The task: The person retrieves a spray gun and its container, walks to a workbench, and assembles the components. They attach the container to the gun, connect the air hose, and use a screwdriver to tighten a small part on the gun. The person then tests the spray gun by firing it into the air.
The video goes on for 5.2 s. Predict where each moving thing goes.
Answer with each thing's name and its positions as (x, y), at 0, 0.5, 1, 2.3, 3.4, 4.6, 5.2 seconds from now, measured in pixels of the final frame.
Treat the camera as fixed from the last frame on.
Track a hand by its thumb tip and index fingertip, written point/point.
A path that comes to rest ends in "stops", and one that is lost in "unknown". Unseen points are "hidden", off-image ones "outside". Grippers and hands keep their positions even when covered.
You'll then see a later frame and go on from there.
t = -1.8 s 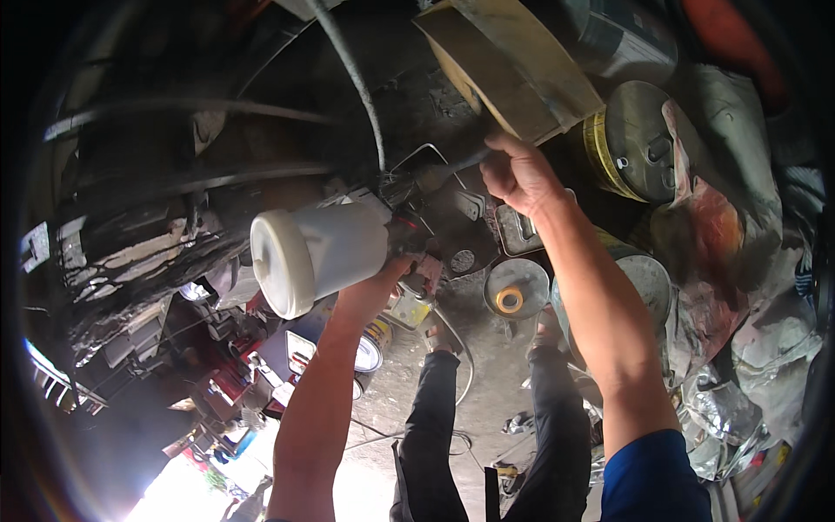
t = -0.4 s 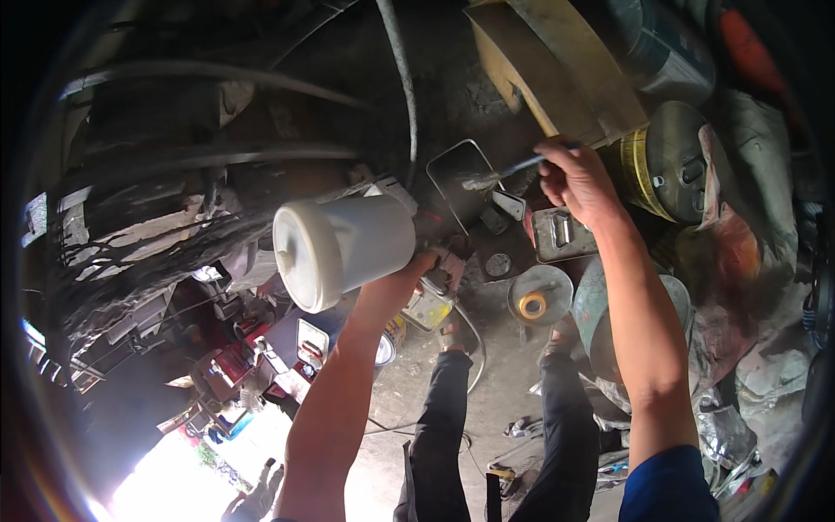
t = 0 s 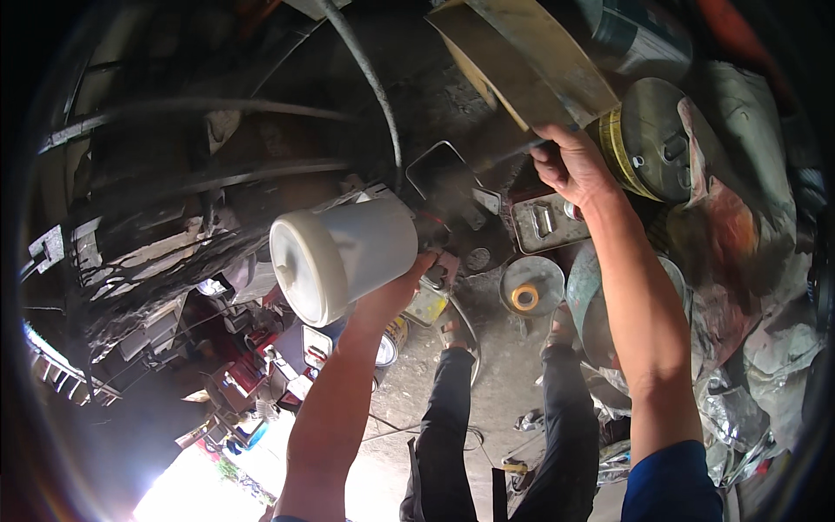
spray gun with white cup: (391, 248) (391, 260) (387, 273) (341, 338) (350, 392) (335, 320) (329, 316)
blue-handled brush: (511, 153) (515, 159) (514, 158) (539, 221) (494, 166) (474, 236) (470, 222)
grey air hose with metal coupler: (474, 339) (488, 344) (491, 346) (484, 332) (464, 343) (454, 350) (466, 341)
left hand: (430, 259)/(420, 251) (426, 269)/(419, 259) (427, 273)/(420, 258) (400, 335)/(381, 302) (394, 381)/(376, 359) (386, 329)/(378, 309) (370, 321)/(366, 293)
right hand: (533, 126)/(541, 136) (518, 135)/(530, 145) (523, 132)/(531, 147) (562, 232)/(536, 213) (495, 164)/(494, 161) (498, 239)/(477, 222) (484, 231)/(463, 213)

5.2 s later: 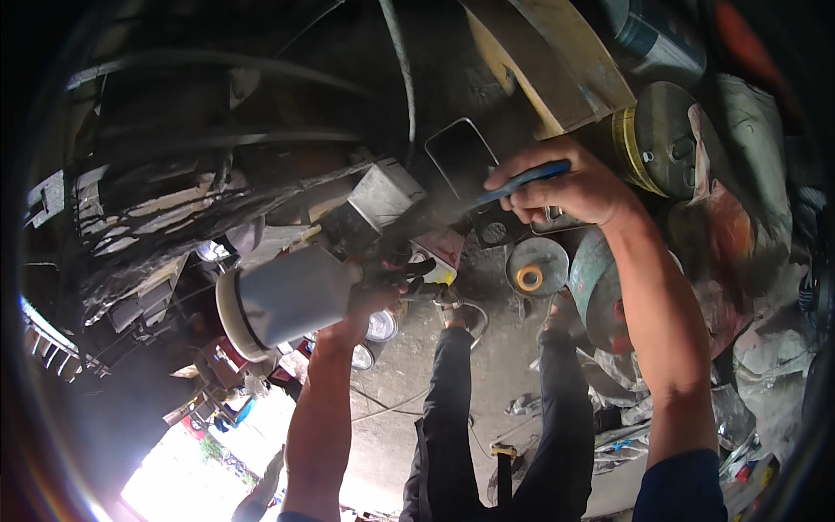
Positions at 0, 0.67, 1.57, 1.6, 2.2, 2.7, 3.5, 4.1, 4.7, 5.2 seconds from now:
spray gun with white cup: (342, 282) (346, 325) (602, 431) (616, 424) (757, 457) hidden hidden (796, 385) hidden outside
blue-handled brush: (502, 191) (558, 119) hidden hidden hidden hidden hidden hidden hidden hidden
blue striped cloth: hidden hidden (813, 264) (813, 264) (813, 264) (802, 276) (792, 274) hidden hidden hidden
round black air cap with red ring: hidden hidden hidden hidden (760, 441) hidden (810, 352) hidden hidden hidden
grey air hose with metal coupler: (479, 313) (486, 327) (650, 459) (654, 462) (703, 500) (775, 423) (778, 412) hidden hidden hidden
left hand: (384, 289)/(380, 260) (397, 326)/(383, 297) (573, 463)/(580, 438) (587, 465)/(592, 440) (784, 334)/(790, 307) (806, 326)/(803, 321) (806, 355)/(805, 349) (783, 377)/(794, 377) unknown
right hand: (516, 200)/(496, 182) (560, 160)/(555, 133) (590, 431)/(630, 418) (605, 434)/(638, 426) (741, 463)/(746, 453) (795, 404)/(795, 386) (799, 376)/(797, 370) (777, 418)/(793, 400) unknown

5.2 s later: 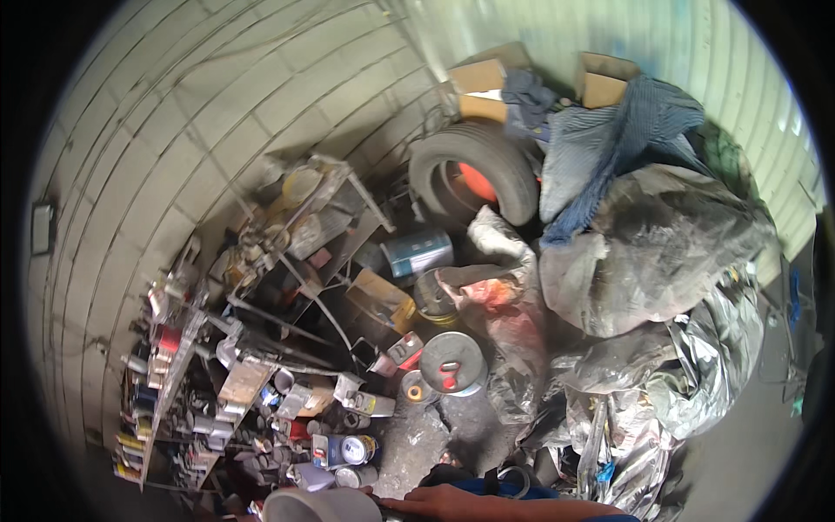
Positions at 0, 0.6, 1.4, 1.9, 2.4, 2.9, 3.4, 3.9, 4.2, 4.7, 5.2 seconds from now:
spray gun with white cup: (342, 509) (335, 476) outside outside outside outside outside outside stops
left hand: (382, 441)/(383, 419) (308, 516)/(313, 483) outside unknown
right hand: outside/(381, 500) (364, 507)/(344, 495) outside outside outside outside outside outside stops

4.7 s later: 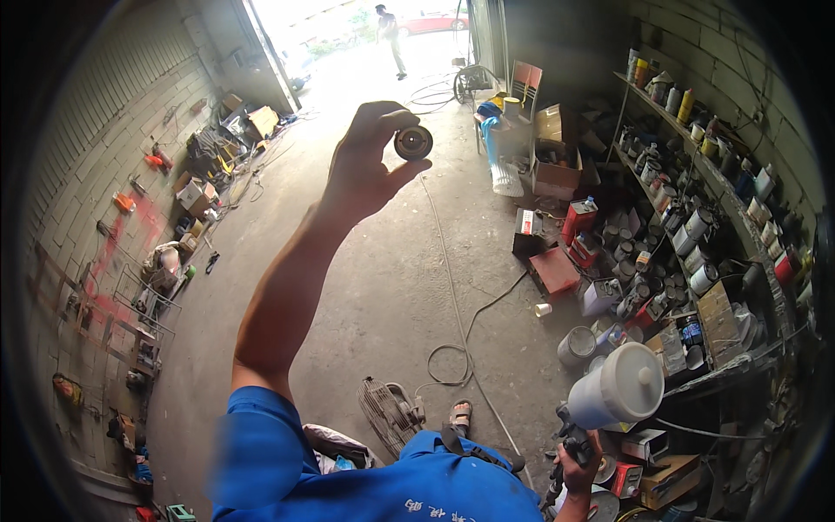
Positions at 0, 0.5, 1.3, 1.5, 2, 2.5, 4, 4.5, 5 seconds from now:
spray gun with white cup: (587, 406) (589, 411) (618, 398) (661, 391) (744, 364) (793, 371) (776, 344) stops
round black air cap with red ring: (414, 142) (419, 151) (423, 204) (411, 241) (450, 287) (487, 332) (460, 371) (458, 370) (440, 365)
grey air hose with metal coupler: (502, 424) (503, 427) (519, 455) (529, 467) (570, 493) (626, 445) (633, 432) (635, 428) (610, 434)
left hand: (426, 166)/(415, 120) (430, 174)/(421, 129) (431, 227)/(434, 197) (417, 257)/(420, 233) (454, 312)/(461, 293) (491, 345)/(492, 328) (465, 385)/(462, 368) (467, 382)/(462, 367) (451, 372)/(441, 358)
right hand: (560, 448)/(577, 422) (561, 451)/(577, 427) (580, 446)/(594, 433) (609, 439)/(622, 431) (689, 424)/(701, 410) (761, 394)/(759, 405) (752, 367)/(757, 372) (751, 368)/(755, 380) (746, 378)/(751, 393)

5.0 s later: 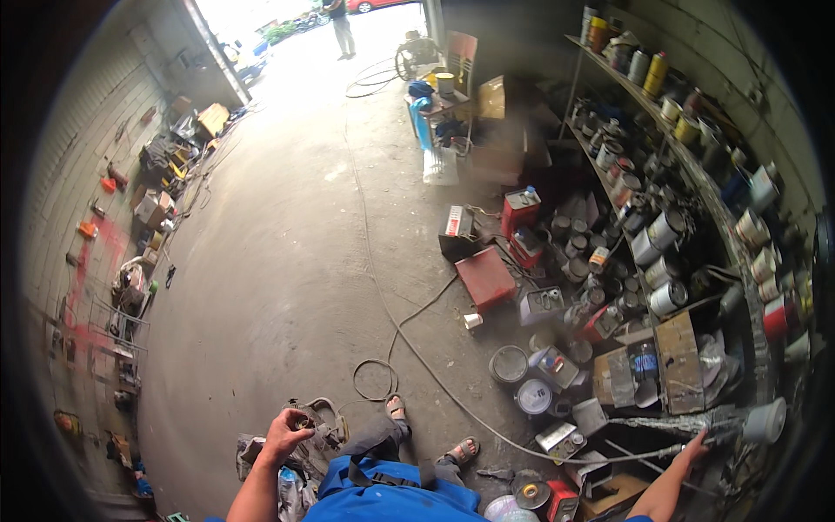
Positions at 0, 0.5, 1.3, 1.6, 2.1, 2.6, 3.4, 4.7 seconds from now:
round black air cap with red ring: (301, 424) (283, 323) (318, 159) (366, 152) (512, 280) (716, 430) (729, 443) (585, 361)
grey air hose with metal coupler: (561, 457) (561, 457) (561, 457) (561, 457) (561, 457) (571, 455) (614, 383) (497, 421)
left hand: (311, 432)/(305, 416) (293, 323)/(288, 322) (319, 157)/(323, 155) (367, 149)/(372, 154) (504, 282)/(514, 287) (706, 446)/(723, 427) (727, 452)/(738, 436) (585, 380)/(593, 355)
right hand: (708, 426)/(713, 438) (537, 370)/(548, 381) (348, 168)/(360, 157) (384, 274)/(394, 283) (518, 432)/(527, 437) (649, 452)/(651, 463) (675, 429)/(676, 429) (580, 417)/(570, 409)

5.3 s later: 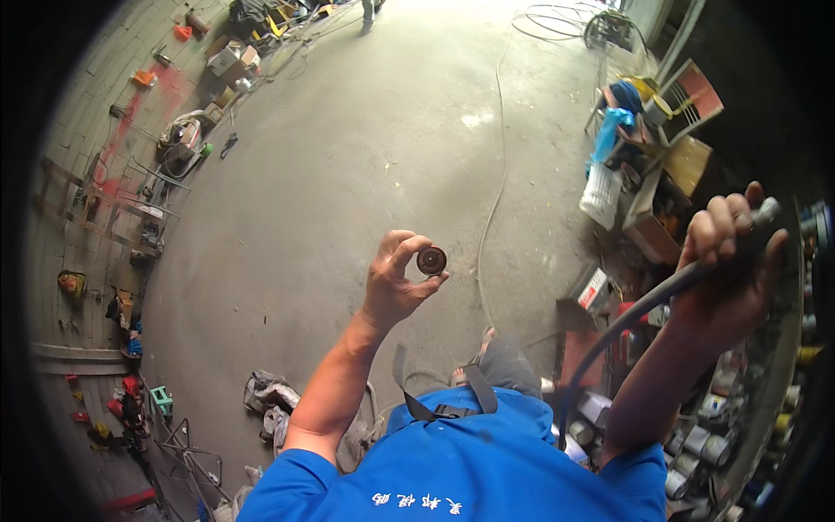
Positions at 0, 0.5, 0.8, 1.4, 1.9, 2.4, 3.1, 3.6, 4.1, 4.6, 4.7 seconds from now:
round black air cap with red ring: (432, 260) (436, 52) (442, 10) outside outside outside hidden hidden hidden outside outside
grey air hose with metal coupler: (626, 320) (591, 85) (570, 46) (570, 67) (540, 12) (531, 16) (554, 22) (564, 14) (565, 14) (571, 6) (581, 10)
red air blow gun: hidden hidden hidden hidden hidden (607, 27) outside outside outside outside outside
left hand: (441, 275)/(430, 246) (443, 64)/(435, 42) (446, 16)/(443, 4) outside outside outside outside outside outside outside outside
right hand: (785, 241)/(751, 178) outside outside outside outside (605, 25)/(609, 32) outside outside outside outside outside

